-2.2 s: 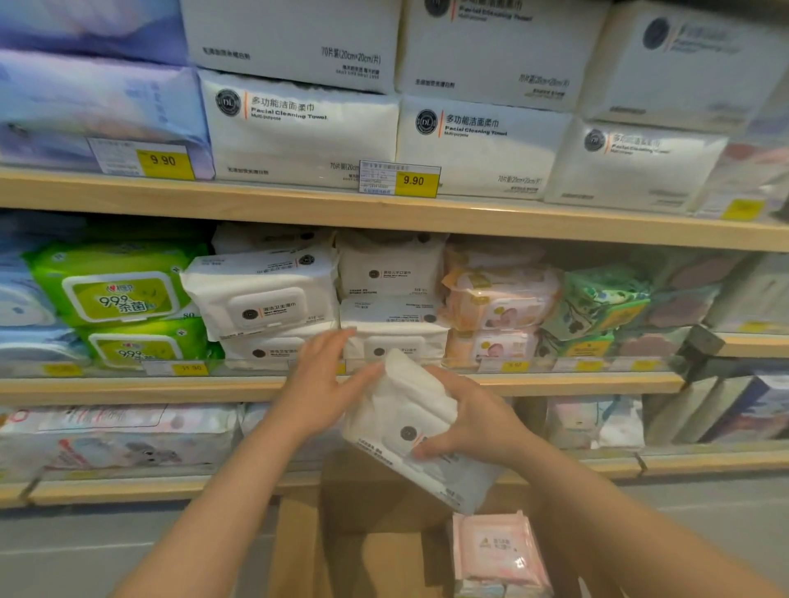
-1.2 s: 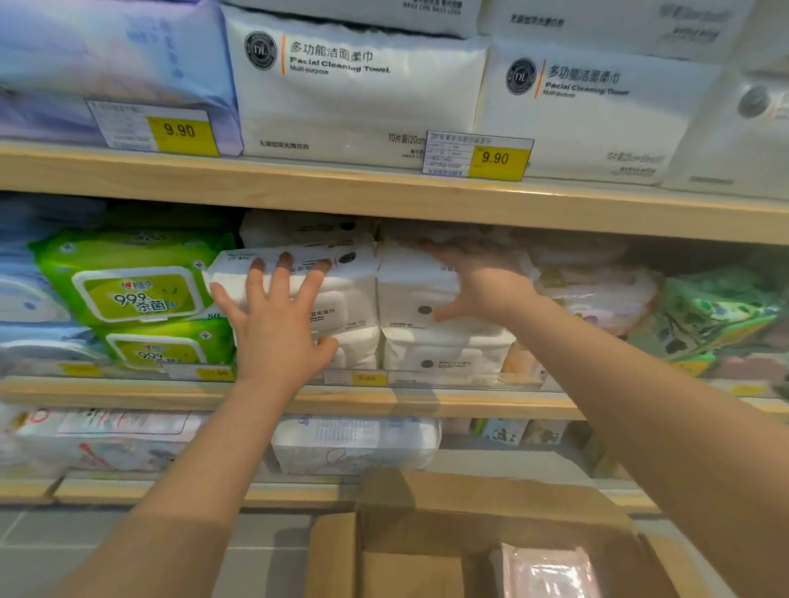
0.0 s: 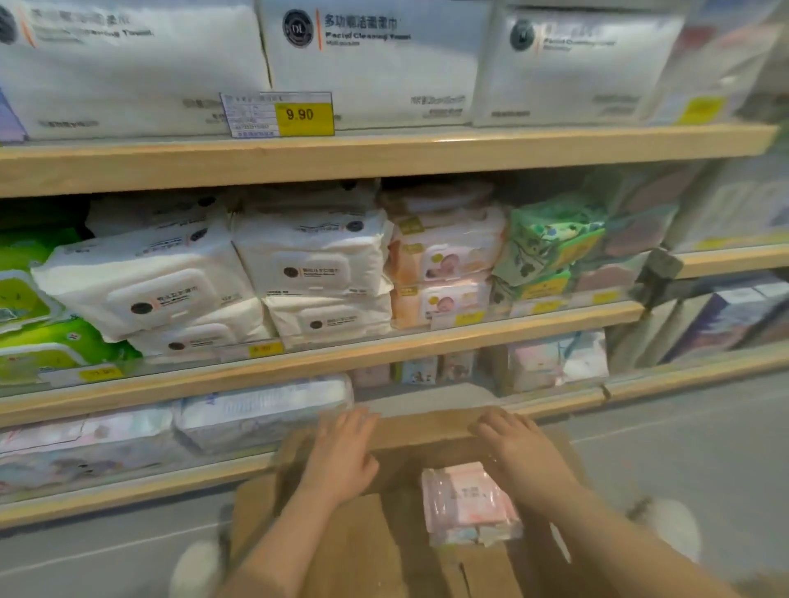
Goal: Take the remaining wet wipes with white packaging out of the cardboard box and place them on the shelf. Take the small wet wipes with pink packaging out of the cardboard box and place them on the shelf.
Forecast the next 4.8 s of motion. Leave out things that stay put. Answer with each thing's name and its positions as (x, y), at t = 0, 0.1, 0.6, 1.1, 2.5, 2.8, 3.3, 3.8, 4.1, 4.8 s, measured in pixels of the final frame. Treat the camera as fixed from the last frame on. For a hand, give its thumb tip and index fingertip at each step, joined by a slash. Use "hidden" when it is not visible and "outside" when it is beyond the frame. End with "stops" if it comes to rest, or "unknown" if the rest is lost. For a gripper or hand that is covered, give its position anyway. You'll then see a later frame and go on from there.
small pink wipes pack: (466, 497) (466, 497) (457, 493) (526, 461) (534, 451) (425, 399) (370, 380) (367, 385) (367, 385) hidden
small pink wipes pack: hidden hidden hidden (475, 483) (404, 457) (353, 466) (347, 462) (350, 455) (377, 440) (377, 389)
left hand: (375, 449)/(380, 403) (383, 457)/(386, 412) (390, 497)/(381, 438) (404, 484)/(400, 436) (408, 487)/(388, 432) (363, 495)/(339, 444) (359, 486)/(335, 443) (366, 479)/(337, 438) (400, 466)/(361, 421) (353, 487)/(344, 431)
right hand: (485, 484)/(474, 448) (494, 515)/(488, 478) (472, 515)/(457, 474) (525, 475)/(531, 463) (535, 465)/(533, 442) (430, 411)/(430, 393) (381, 382)/(380, 375) (384, 396)/(388, 386) (389, 450)/(387, 448) (391, 389)/(391, 382)

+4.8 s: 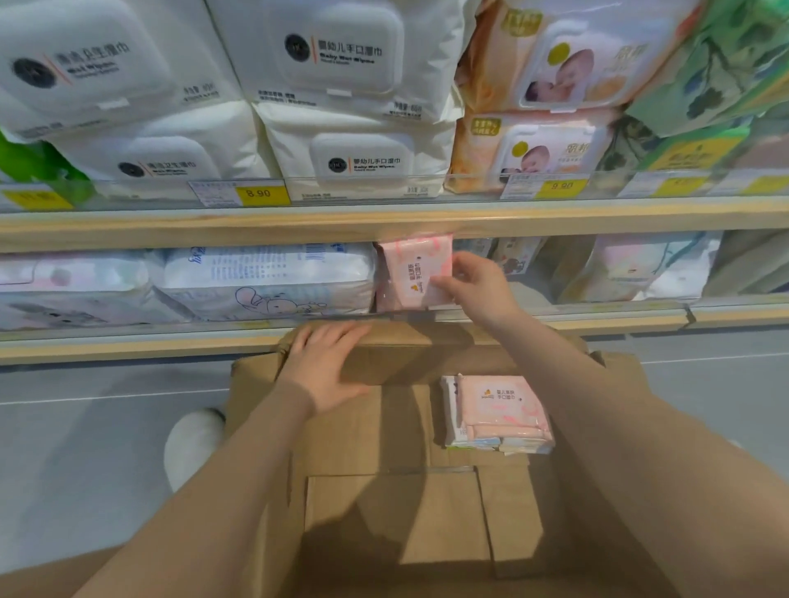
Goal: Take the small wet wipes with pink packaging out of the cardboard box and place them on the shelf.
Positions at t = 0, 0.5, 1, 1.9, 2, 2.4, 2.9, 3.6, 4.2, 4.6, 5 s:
small pink wipes pack: (501, 407) (501, 407) (501, 407) (525, 400) (556, 396) (686, 434) (682, 425) (528, 329) (406, 280) stops
small pink wipes pack: hidden hidden hidden (478, 414) (478, 414) (478, 414) (499, 409) (379, 355) (378, 367) stops
left hand: (372, 382)/(367, 318) (376, 393)/(366, 325) (433, 400)/(431, 327) (432, 395)/(428, 332) (446, 391)/(443, 335) (508, 458)/(521, 413) (510, 433)/(522, 374) (378, 390)/(357, 327) (362, 397)/(352, 337) stops
right hand: (434, 276)/(434, 267) (418, 289)/(428, 267) (521, 382)/(521, 361) (536, 409)/(554, 386) (568, 409)/(585, 378) (691, 429)/(682, 435) (681, 421)/(690, 425) (531, 349)/(528, 317) (414, 286)/(418, 276) (403, 293)/(427, 281) (404, 289)/(424, 285)

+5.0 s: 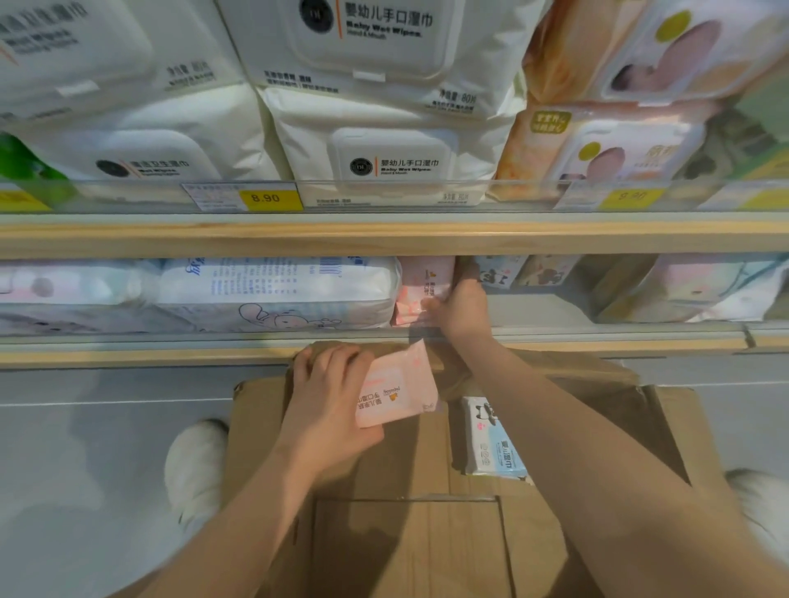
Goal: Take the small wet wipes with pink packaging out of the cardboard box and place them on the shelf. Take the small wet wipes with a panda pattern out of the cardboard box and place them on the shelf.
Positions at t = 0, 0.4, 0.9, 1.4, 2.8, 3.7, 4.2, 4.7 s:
small pink wipes pack: (394, 385) (430, 348) (437, 287) (423, 296) (425, 292) stops
small blue panda wipes pack: (493, 438) (493, 438) (493, 438) (493, 438) (493, 438) (493, 438) (500, 435) (418, 451)
left hand: (377, 425)/(367, 360) (430, 399)/(391, 335) (398, 408)/(372, 340) (401, 414)/(371, 345) (401, 421)/(372, 349) (520, 465)/(503, 415) (497, 449)/(472, 409) (416, 467)/(407, 442)
right hand: (426, 301)/(448, 297) (461, 369)/(460, 361) (459, 288)/(453, 272) (401, 310)/(426, 301) (421, 307)/(445, 303) (689, 470)/(692, 442) (684, 467)/(682, 441) (566, 460)/(565, 436)

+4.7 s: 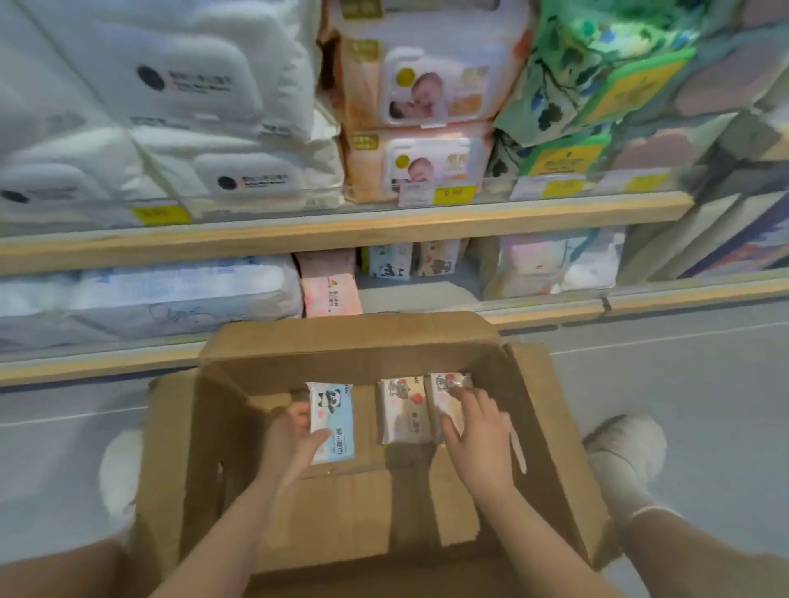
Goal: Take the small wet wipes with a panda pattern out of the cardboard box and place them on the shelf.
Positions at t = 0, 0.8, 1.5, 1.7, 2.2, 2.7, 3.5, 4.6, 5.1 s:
small blue panda wipes pack: (329, 422) (309, 433) (361, 349) (353, 356) (347, 350) (350, 351) (385, 276) (392, 270) (392, 270)
small beige cartoon wipes pack: (404, 409) (399, 408) (455, 318) (444, 292) (390, 271) (386, 266) hidden hidden hidden
left hand: (328, 436)/(318, 415) (303, 443)/(298, 430) (352, 340)/(351, 341) (342, 343)/(339, 350) (337, 330)/(335, 335) (342, 331)/(343, 335) (342, 356)/(348, 336) (437, 424)/(435, 396) (450, 407)/(425, 394)
right hand: (444, 411)/(447, 393) (407, 412)/(410, 411) (461, 321)/(461, 309) (451, 293)/(452, 278) (401, 268)/(404, 268) (367, 342)/(374, 327) (400, 267)/(405, 264) (537, 414)/(546, 400) (540, 410)/(543, 400)

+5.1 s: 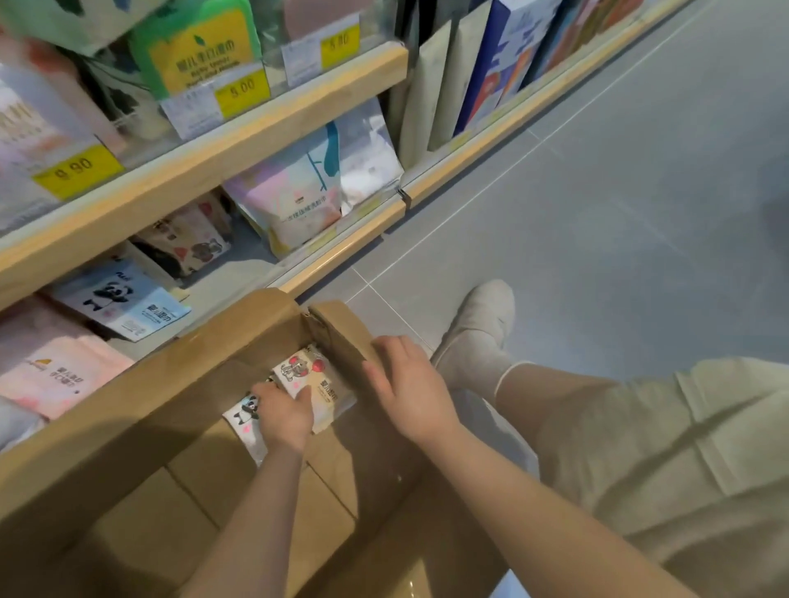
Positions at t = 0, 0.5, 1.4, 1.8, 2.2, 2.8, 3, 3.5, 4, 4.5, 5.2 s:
small beige cartoon wipes pack: (313, 386) (253, 460) (199, 473) (121, 406) (133, 376) (131, 376) (130, 362) (203, 259) stops
small beige cartoon wipes pack: hidden (289, 407) (286, 396) (210, 287) (184, 256) (165, 261) (165, 261) hidden hidden hidden hidden
small blue panda wipes pack: (250, 423) (250, 423) (250, 423) (250, 423) (250, 423) (250, 423) (250, 423) (250, 423) (250, 423) (250, 423) (224, 446)
left hand: (305, 389)/(275, 392) (244, 473)/(225, 480) (184, 494)/(182, 477) (94, 412)/(98, 395) (102, 375)/(104, 371) (104, 374)/(110, 369) (87, 381)/(118, 364) (155, 398)/(158, 369) (160, 401)/(157, 372) (276, 433)/(254, 402) (232, 465)/(212, 430)
right hand: (366, 357)/(371, 338) (317, 406)/(310, 378) (309, 389)/(312, 380) (234, 295)/(238, 283) (205, 256)/(213, 258) (151, 373)/(161, 354) (147, 348)/(150, 342) (222, 248)/(227, 254) (308, 325)/(295, 297) (371, 377)/(368, 334) (354, 393)/(341, 353)

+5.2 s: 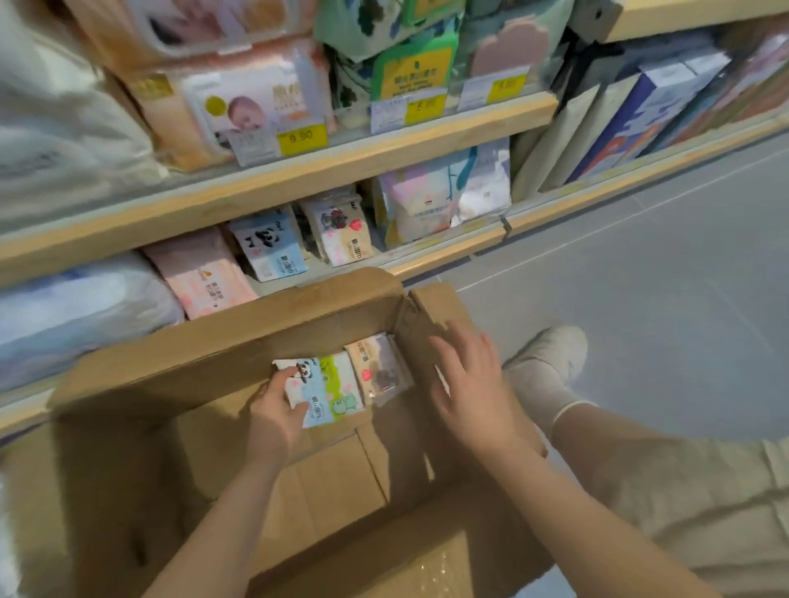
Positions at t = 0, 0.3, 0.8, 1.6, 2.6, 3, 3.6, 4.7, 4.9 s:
small blue panda wipes pack: (303, 391) (259, 424) (248, 437) (200, 343) (252, 308) (288, 246) (271, 259) stops
small green cartoon wipes pack: (340, 383) (340, 383) (333, 387) (297, 291) (254, 237) stops
left hand: (304, 409)/(297, 374) (258, 438)/(249, 404) (248, 453)/(238, 419) (205, 364)/(188, 312) (258, 328)/(234, 279) (241, 321)/(227, 271) (246, 381)/(237, 334) (353, 393)/(355, 358) (352, 405)/(355, 372)
right hand: (435, 377)/(434, 339) (357, 401)/(351, 388) (345, 409)/(350, 371) (312, 299)/(319, 291) (283, 287)/(287, 285) (313, 253)/(308, 243) (292, 255)/(306, 249) (462, 360)/(469, 337) (462, 366)/(463, 342)

